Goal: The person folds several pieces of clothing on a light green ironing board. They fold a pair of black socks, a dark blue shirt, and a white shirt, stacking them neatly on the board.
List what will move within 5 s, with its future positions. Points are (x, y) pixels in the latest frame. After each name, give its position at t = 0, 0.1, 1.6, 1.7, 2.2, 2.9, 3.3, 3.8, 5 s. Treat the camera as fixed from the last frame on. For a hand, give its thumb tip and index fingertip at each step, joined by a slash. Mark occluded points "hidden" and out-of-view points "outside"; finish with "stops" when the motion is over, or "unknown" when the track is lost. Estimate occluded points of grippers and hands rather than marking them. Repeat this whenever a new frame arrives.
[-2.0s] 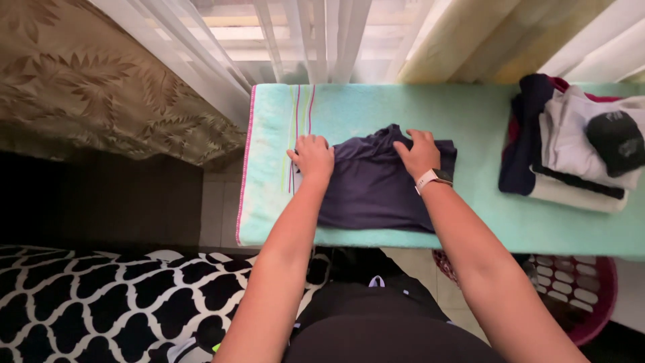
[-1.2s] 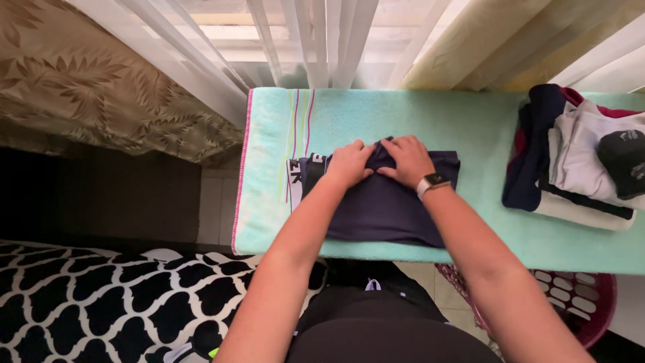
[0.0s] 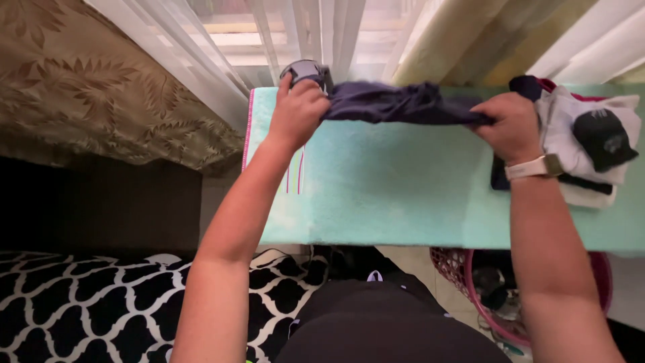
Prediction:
navy boxer briefs with lettered waistband: (393, 104) (393, 128) (377, 170) (370, 169) (348, 163) (342, 165) (346, 168) (345, 169) (346, 164)
left hand: (323, 108)/(322, 110) (332, 136)/(329, 140) (394, 188)/(393, 184) (394, 184)/(393, 178) (315, 155)/(332, 161) (325, 161)/(311, 140) (347, 165)/(348, 143) (340, 160)/(328, 134) (334, 169)/(330, 178)
right hand: (469, 123)/(469, 113) (462, 156)/(455, 147) (420, 177)/(429, 175) (414, 172)/(418, 162) (324, 179)/(325, 156) (340, 193)/(349, 164) (350, 169)/(354, 146) (346, 160)/(360, 134) (339, 188)/(335, 166)

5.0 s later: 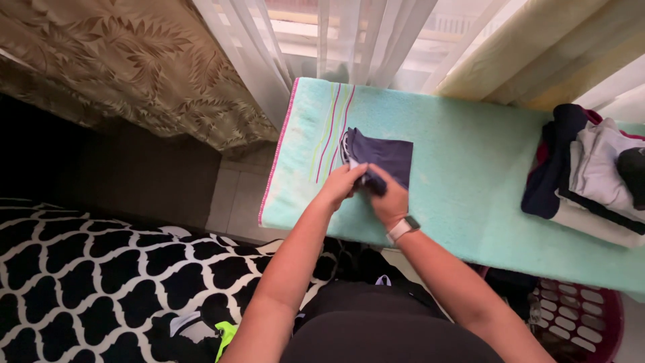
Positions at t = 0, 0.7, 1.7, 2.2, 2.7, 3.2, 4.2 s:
navy boxer briefs with lettered waistband: (381, 164) (406, 186) (401, 179) (399, 175) stops
left hand: (369, 168)/(363, 177) (391, 177)/(383, 164) (369, 200)/(355, 195) (393, 182)/(397, 157) (401, 190)/(393, 151) stops
right hand: (371, 188)/(370, 165) (449, 166)/(435, 171) (427, 194)/(433, 199) (383, 178)/(398, 150) (400, 152)/(423, 131) (407, 148)/(437, 127) (409, 150)/(430, 135)

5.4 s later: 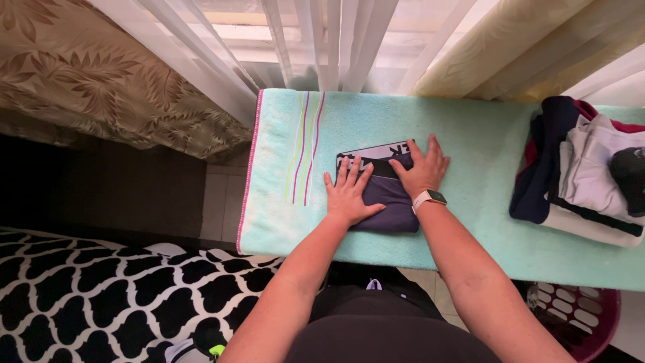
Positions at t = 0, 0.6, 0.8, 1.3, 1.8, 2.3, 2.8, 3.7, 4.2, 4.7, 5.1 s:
navy boxer briefs with lettered waistband: (382, 188) (383, 189) (383, 188) (383, 190) (382, 187) (378, 194) (384, 210) (368, 223) (477, 231) (477, 207) (464, 215)
right hand: (391, 163)/(410, 140) (390, 162)/(410, 142) (390, 162)/(412, 139) (401, 156)/(427, 137) (369, 191)/(382, 165) (369, 212)/(388, 181) (403, 225)/(424, 197) (393, 225)/(371, 206) (491, 213)/(504, 206) (475, 200)/(488, 193) (529, 203)/(532, 190)

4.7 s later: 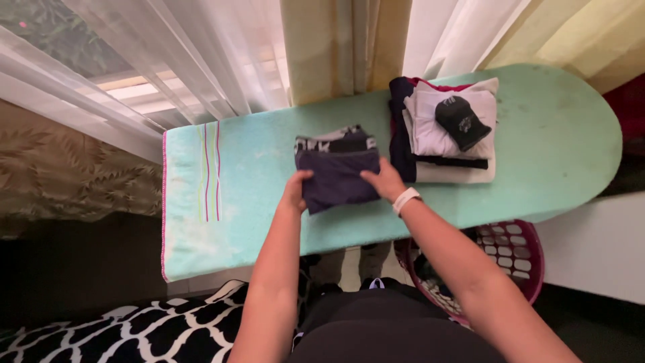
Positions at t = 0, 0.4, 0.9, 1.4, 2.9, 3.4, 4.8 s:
navy boxer briefs with lettered waistband: (338, 171) (340, 184) (342, 197) stops
folded black socks: (462, 122) (462, 122) (478, 104) (505, 159) (514, 170) stops
folded white underwear: (440, 129) (440, 129) (440, 129) (451, 119) (341, 169) (336, 183) (321, 171)
left hand: (312, 174)/(317, 169) (308, 180)/(293, 176) (408, 156)/(402, 149) (427, 141)/(411, 142) (287, 149)/(317, 137) (315, 188)/(292, 163) (341, 196)/(319, 169)
right hand: (358, 173)/(372, 166) (389, 160)/(392, 150) (474, 121)/(499, 94) (495, 169)/(523, 149) (366, 161)/(368, 159) (371, 174)/(377, 158) (337, 187)/(343, 160)

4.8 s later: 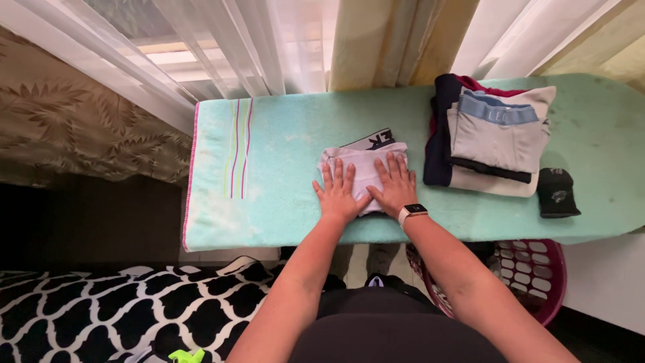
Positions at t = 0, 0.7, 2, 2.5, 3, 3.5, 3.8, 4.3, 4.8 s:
folded white underwear: (365, 175) (387, 194) (405, 258) (405, 258) hidden hidden hidden hidden hidden
gray underwear with blue waistband: (499, 132) (500, 135) (402, 168) (376, 167) (376, 181) (368, 189) (366, 182) (366, 172) (367, 171)
left hand: (371, 197)/(352, 166) (393, 195)/(387, 159) (383, 137)/(399, 134) (353, 154)/(353, 143) (349, 186)/(342, 172) (373, 200)/(360, 162) stops
right hand: (367, 188)/(377, 160) (441, 167)/(447, 156) (390, 197)/(384, 183) (404, 156)/(408, 152) (405, 170)/(408, 162) (372, 191)/(379, 161) (367, 194)/(372, 162) stops

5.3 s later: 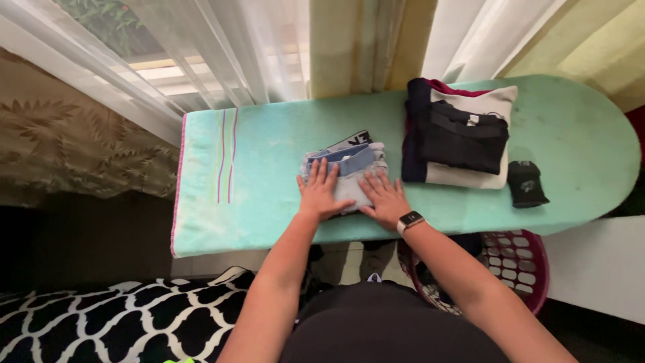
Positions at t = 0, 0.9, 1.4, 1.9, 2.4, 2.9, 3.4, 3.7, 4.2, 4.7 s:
gray underwear with blue waistband: (348, 178) (321, 210) (321, 210) (321, 210) (321, 210) (321, 210) (321, 210) (321, 210) hidden hidden
folded black underwear: (464, 137) (471, 129) (423, 124) (358, 168) (351, 153) (344, 175) (333, 181) stops
left hand: (354, 204)/(337, 166) (402, 171)/(402, 163) (390, 136)/(407, 141) (343, 133)/(357, 134) (318, 140)/(326, 139) (322, 189)/(315, 177) (369, 170)/(350, 149) (397, 165)/(385, 146) (490, 180)/(461, 139) (435, 146)/(428, 130)
right hand: (360, 209)/(359, 181) (470, 130)/(471, 127) (447, 142)/(443, 123) (395, 149)/(415, 135) (370, 146)/(377, 138) (367, 170)/(380, 152) (357, 177)/(350, 166) (387, 177)/(382, 170) (442, 162)/(438, 149) (439, 161)/(438, 151)

